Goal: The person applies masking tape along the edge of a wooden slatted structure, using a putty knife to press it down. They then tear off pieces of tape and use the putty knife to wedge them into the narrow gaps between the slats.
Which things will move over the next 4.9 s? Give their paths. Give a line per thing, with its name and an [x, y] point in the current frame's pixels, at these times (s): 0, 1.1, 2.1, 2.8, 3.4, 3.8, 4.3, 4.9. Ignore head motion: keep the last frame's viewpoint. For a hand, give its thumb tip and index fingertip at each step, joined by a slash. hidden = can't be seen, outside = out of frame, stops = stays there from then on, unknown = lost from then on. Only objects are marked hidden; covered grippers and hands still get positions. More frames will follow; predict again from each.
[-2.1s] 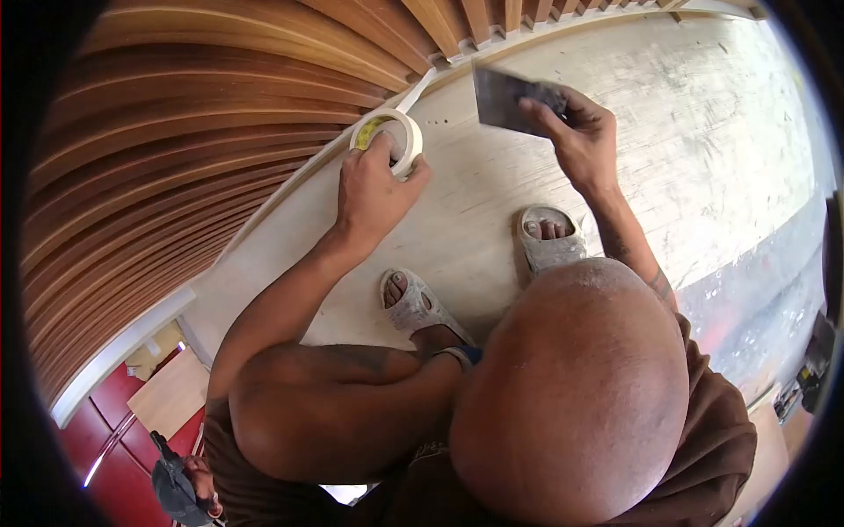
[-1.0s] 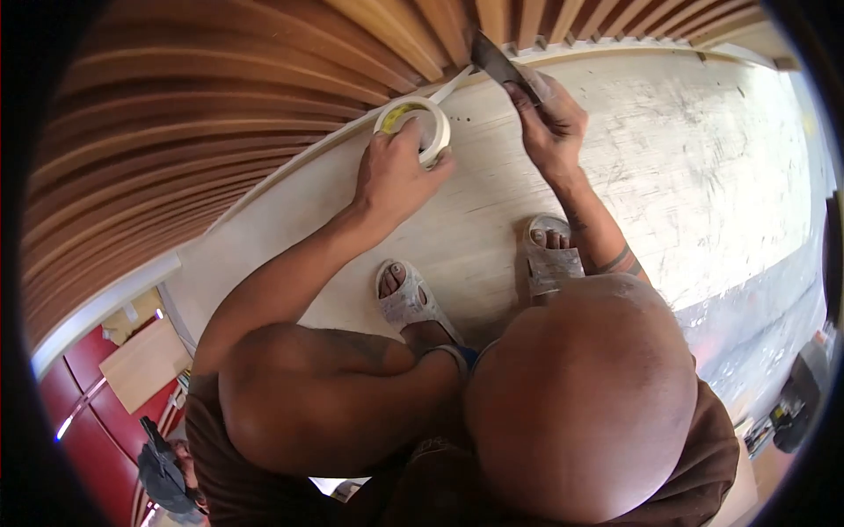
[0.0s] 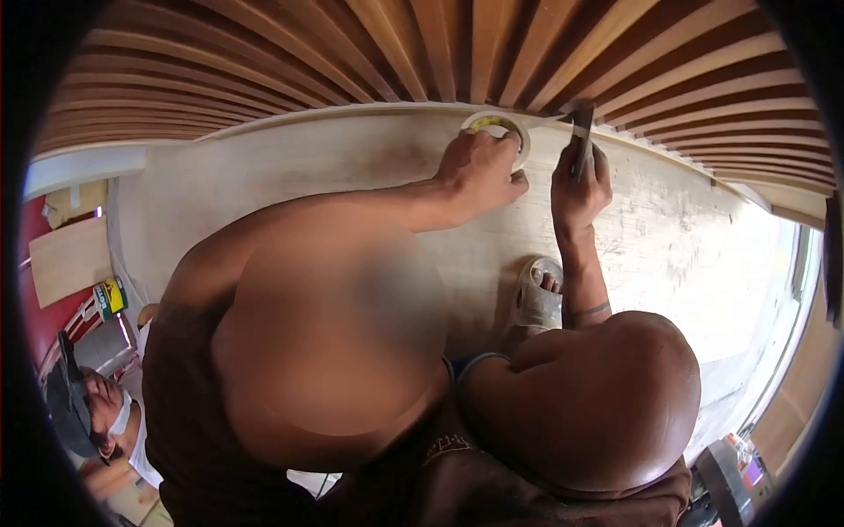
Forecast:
roll of masking tape: [496, 140] [489, 136] [498, 137] [489, 129] [484, 127] [482, 127] [477, 127] [483, 148]
metal putty knife: [582, 138] [631, 172] [591, 157] [563, 147] [598, 148] [536, 156] [570, 140] [566, 139]
left hand: [520, 178]/[506, 154] [515, 174]/[501, 153] [521, 169]/[506, 148] [523, 155]/[504, 137] [523, 147]/[499, 134] [519, 156]/[499, 137] [518, 152]/[496, 137] [519, 174]/[500, 158]
right hand: [575, 141]/[585, 128] [617, 164]/[613, 165] [583, 158]/[591, 151] [549, 157]/[563, 140] [589, 155]/[595, 147] [532, 162]/[538, 147] [562, 148]/[569, 139] [556, 147]/[563, 136]

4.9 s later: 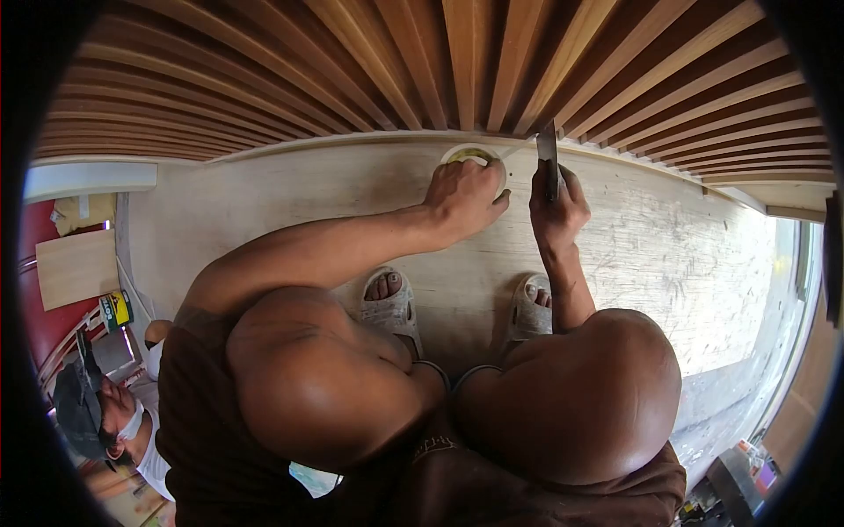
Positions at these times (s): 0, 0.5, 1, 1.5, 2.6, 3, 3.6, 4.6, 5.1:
roll of masking tape: [472, 171] [478, 166] [487, 160] [488, 160] [492, 163] [490, 164] [498, 163] [507, 172] [498, 165]
metal putty knife: [549, 158] [545, 153] [531, 156] [537, 144] [556, 174] [541, 158] [537, 150] [547, 158] [546, 154]
left hand: [505, 194]/[488, 180] [506, 193]/[490, 176] [504, 189]/[495, 173] [505, 192]/[495, 175] [500, 194]/[499, 178] [507, 196]/[496, 176] [512, 200]/[502, 180] [515, 197]/[515, 172] [514, 189]/[509, 166]
right hand: [540, 167]/[546, 156] [537, 161]/[545, 149] [527, 169]/[538, 148] [535, 164]/[540, 147] [543, 179]/[542, 186] [530, 165]/[530, 161] [534, 158]/[535, 154] [544, 165]/[548, 151] [544, 160]/[547, 147]

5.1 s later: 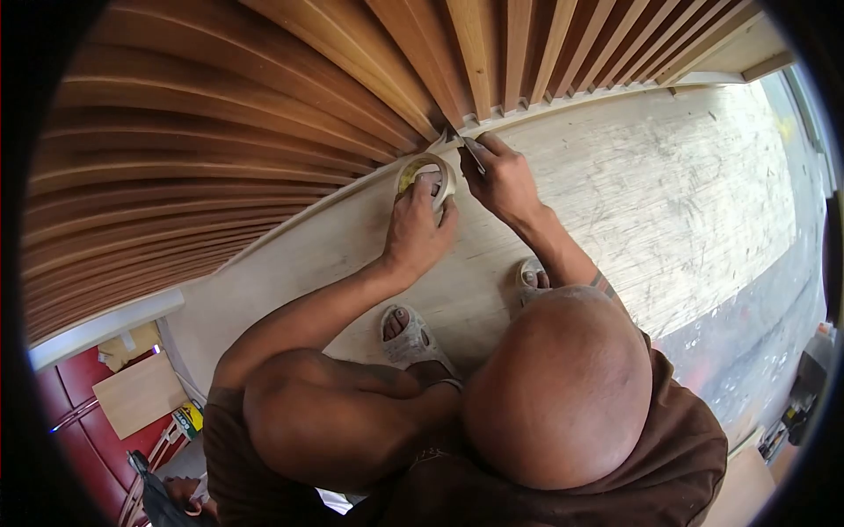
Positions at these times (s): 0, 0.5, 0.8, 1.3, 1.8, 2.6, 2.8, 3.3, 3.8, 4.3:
right hand: [467, 154]/[463, 140] [460, 165]/[456, 153] [469, 157]/[465, 144] [457, 165]/[452, 148] [454, 167]/[455, 141] [447, 159]/[447, 157] [464, 147]/[460, 140] [461, 164]/[460, 142] [463, 153]/[458, 143] [468, 145]/[466, 135]

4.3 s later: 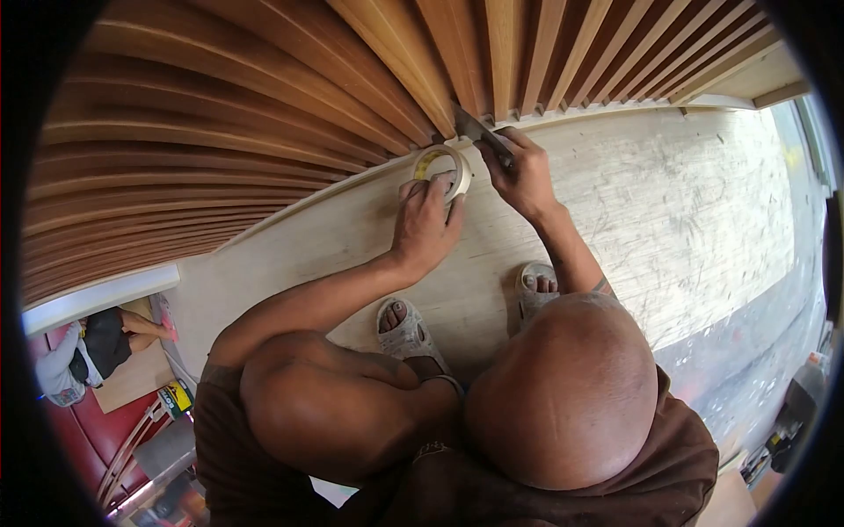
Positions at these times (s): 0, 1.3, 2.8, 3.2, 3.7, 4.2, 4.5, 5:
roll of masking tape: [440, 174] [426, 174] [402, 180] stops
metal putty knife: [483, 136] [497, 157] [482, 138] [490, 139] [482, 137] [476, 139] [494, 135] [511, 252]
left hand: [460, 197]/[452, 175] [461, 182]/[445, 169] [439, 177]/[416, 168] [437, 175]/[415, 171] [437, 174]/[414, 171] [437, 180]/[413, 176] [436, 178]/[412, 175] [432, 201]/[422, 184]
right hand: [483, 145]/[482, 134] [487, 159]/[480, 142] [479, 148]/[481, 145] [489, 147]/[487, 140] [482, 143]/[481, 134] [476, 146]/[476, 136] [491, 145]/[493, 137] [532, 257]/[519, 243]

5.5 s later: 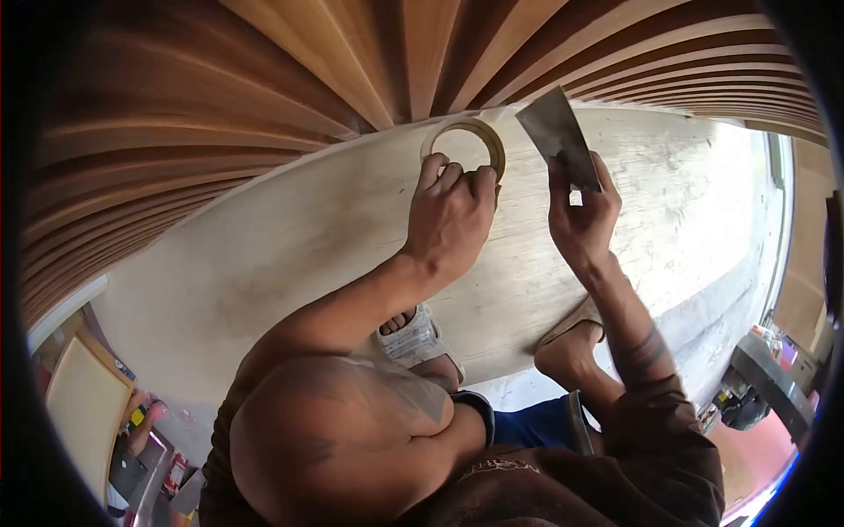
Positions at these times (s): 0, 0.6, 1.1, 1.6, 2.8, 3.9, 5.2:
roll of masking tape: [463, 154] [468, 151] [472, 167] [490, 168] [495, 162] [478, 147] [480, 146]
metal putty knife: [561, 137] [544, 133] [550, 150] [569, 150] [541, 145] [517, 135] [523, 130]
left hand: [487, 188]/[485, 178] [497, 183]/[497, 176] [496, 196]/[499, 187] [512, 205]/[514, 197] [517, 195]/[519, 190] [490, 192]/[499, 179] [500, 188]/[508, 172]
right hand: [551, 160]/[553, 155] [536, 155]/[542, 140] [544, 168]/[549, 149] [560, 164]/[566, 154] [537, 165]/[546, 139] [509, 163]/[532, 125] [515, 163]/[529, 124]

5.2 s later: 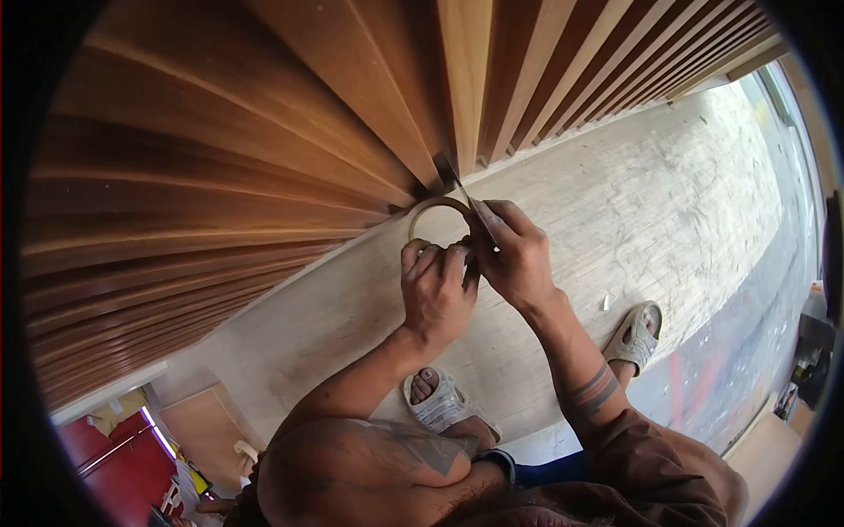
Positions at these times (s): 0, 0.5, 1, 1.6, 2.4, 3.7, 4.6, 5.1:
roll of masking tape: [440, 229] [439, 228] [443, 230] [399, 261] [452, 253] [438, 249] stops
metal putty knife: [471, 204] [475, 203] [480, 198] [482, 196] [479, 196] [492, 200] [481, 192] [490, 211]
left hand: [472, 260]/[470, 246] [472, 253]/[467, 238] [462, 263]/[459, 245] [435, 258]/[422, 257] [481, 281]/[471, 270] [456, 282]/[460, 265] [463, 277]/[465, 258] [459, 276]/[458, 257]
right hand: [475, 236]/[472, 197] [483, 222]/[475, 203] [485, 217]/[479, 193] [489, 209]/[484, 187] [488, 213]/[485, 192] [488, 212]/[485, 184] [490, 204]/[486, 186] [489, 213]/[486, 192]

